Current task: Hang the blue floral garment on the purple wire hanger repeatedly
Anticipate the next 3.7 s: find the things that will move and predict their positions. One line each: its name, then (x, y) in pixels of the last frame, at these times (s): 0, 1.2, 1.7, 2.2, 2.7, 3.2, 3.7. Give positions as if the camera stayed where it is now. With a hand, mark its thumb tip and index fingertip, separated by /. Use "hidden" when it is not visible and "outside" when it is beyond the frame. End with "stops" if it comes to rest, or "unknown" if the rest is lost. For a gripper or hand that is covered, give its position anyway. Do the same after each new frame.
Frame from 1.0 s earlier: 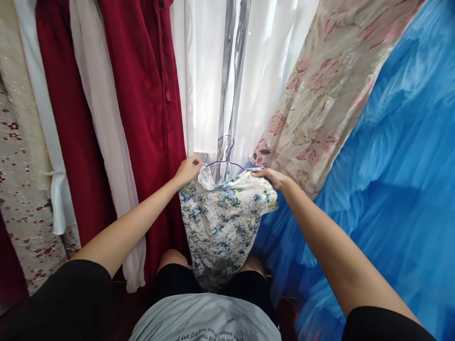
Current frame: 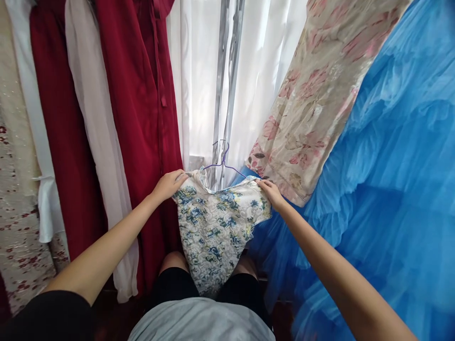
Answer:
blue floral garment: (217, 223) hidden hidden (205, 220) (205, 224) (206, 220) (206, 218)
purple wire hanger: (223, 167) hidden hidden (215, 177) stops
right hand: (255, 181)/(258, 187) (198, 299)/(186, 240) (201, 314)/(180, 320) (227, 254)/(220, 262) (219, 239)/(221, 253) (219, 245)/(224, 257) (222, 253)/(230, 261)

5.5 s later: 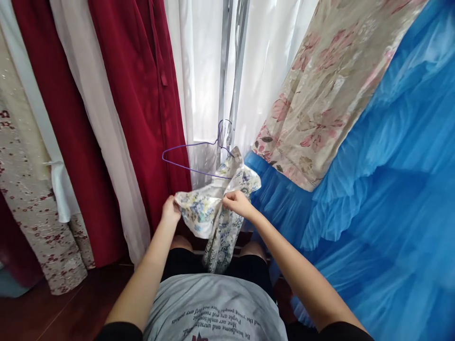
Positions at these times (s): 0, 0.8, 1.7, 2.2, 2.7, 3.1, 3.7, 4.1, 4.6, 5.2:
blue floral garment: (219, 208) (232, 240) (223, 208) (222, 200) (224, 198) (165, 229) (225, 202) (217, 205) (223, 206) (226, 204)
purple wire hanger: (210, 156) (210, 156) (210, 156) (210, 156) (221, 139) (152, 159) (248, 151) (227, 157) stops
right hand: (224, 201)/(227, 209) (243, 215)/(238, 217) (246, 161)/(245, 160) (246, 160)/(241, 160) (258, 147)/(259, 150) (220, 185)/(215, 163) (268, 175)/(273, 165) (256, 176)/(261, 164) (228, 214)/(233, 222) (226, 218)/(229, 237)

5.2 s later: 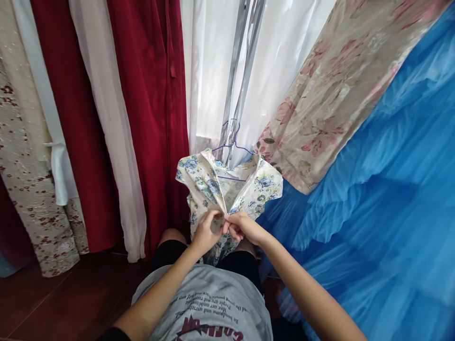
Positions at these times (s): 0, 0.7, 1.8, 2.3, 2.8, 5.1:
blue floral garment: (224, 201) (220, 197) (218, 197) (237, 212) (240, 251) (221, 203)
left hand: (221, 225)/(220, 219) (226, 232)/(231, 229) (177, 165)/(177, 166) (240, 184)/(240, 186) (238, 239)/(233, 248) (188, 167)/(192, 169)
right hand: (223, 214)/(224, 232) (233, 155)/(227, 153) (217, 188)/(213, 200) (222, 217)/(226, 207) (253, 227)/(254, 231) (275, 171)/(264, 172)

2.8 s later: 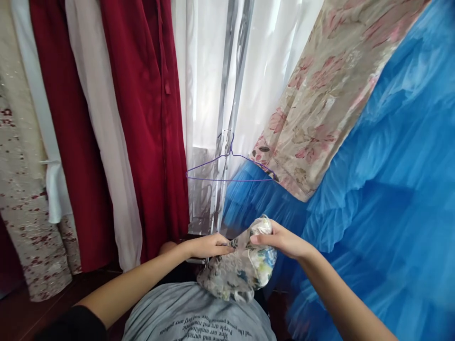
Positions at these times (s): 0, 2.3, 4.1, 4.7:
blue floral garment: (238, 265) (218, 214) (209, 213) (212, 207)
left hand: (236, 252)/(232, 262) (184, 178)/(188, 180) (184, 227)/(201, 225) (208, 239)/(206, 231)
right hand: (249, 239)/(251, 243) (271, 179)/(261, 180) (219, 232)/(223, 235) (217, 232)/(217, 241)

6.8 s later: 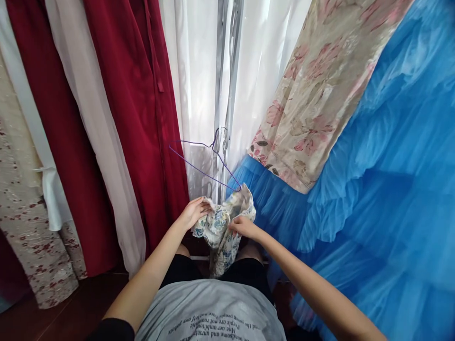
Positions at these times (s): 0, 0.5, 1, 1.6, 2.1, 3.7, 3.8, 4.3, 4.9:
blue floral garment: (223, 225) (228, 245) (244, 207) (216, 208) (217, 213) (219, 204) (219, 209) (221, 211) (225, 206)
left hand: (206, 198)/(207, 201) (237, 226)/(238, 228) (219, 209)/(214, 213) (173, 178)/(174, 179) (192, 153)/(190, 155) (202, 201)/(203, 196) (211, 217)/(207, 209) (216, 239)/(214, 233) (230, 229)/(228, 228)
right hand: (225, 223)/(230, 224) (236, 218)/(232, 224) (263, 166)/(264, 168) (241, 166)/(244, 165) (252, 171)/(259, 179) (250, 178)/(254, 156) (250, 184)/(252, 160) (226, 225)/(229, 222) (230, 224)/(230, 224)

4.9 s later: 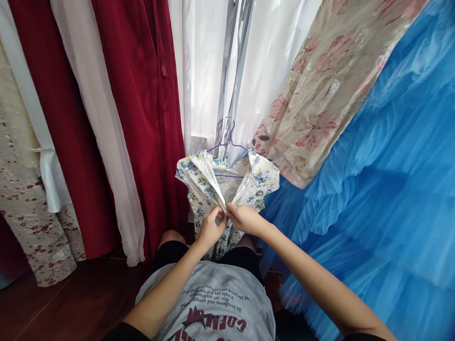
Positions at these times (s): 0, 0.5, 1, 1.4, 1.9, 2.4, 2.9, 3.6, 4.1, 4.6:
blue floral garment: (224, 197) (222, 198) (225, 192) (224, 198) (222, 200) (211, 193) (217, 199) (234, 194) (249, 202) (232, 227)
left hand: (227, 219)/(226, 218) (225, 219)/(223, 221) (221, 225)/(219, 227) (229, 154)/(232, 150) (228, 142)/(228, 145) (175, 143)/(177, 148) (182, 156)/(183, 161) (213, 195)/(212, 196) (247, 204)/(246, 208) (232, 195)/(240, 191)
right hand: (228, 214)/(228, 214) (234, 183)/(234, 186) (237, 156)/(236, 155) (240, 156)/(235, 155) (230, 173)/(229, 165) (221, 191)/(219, 185) (217, 178)/(218, 184) (254, 192)/(254, 199) (244, 216)/(247, 219) (240, 196)/(225, 209)

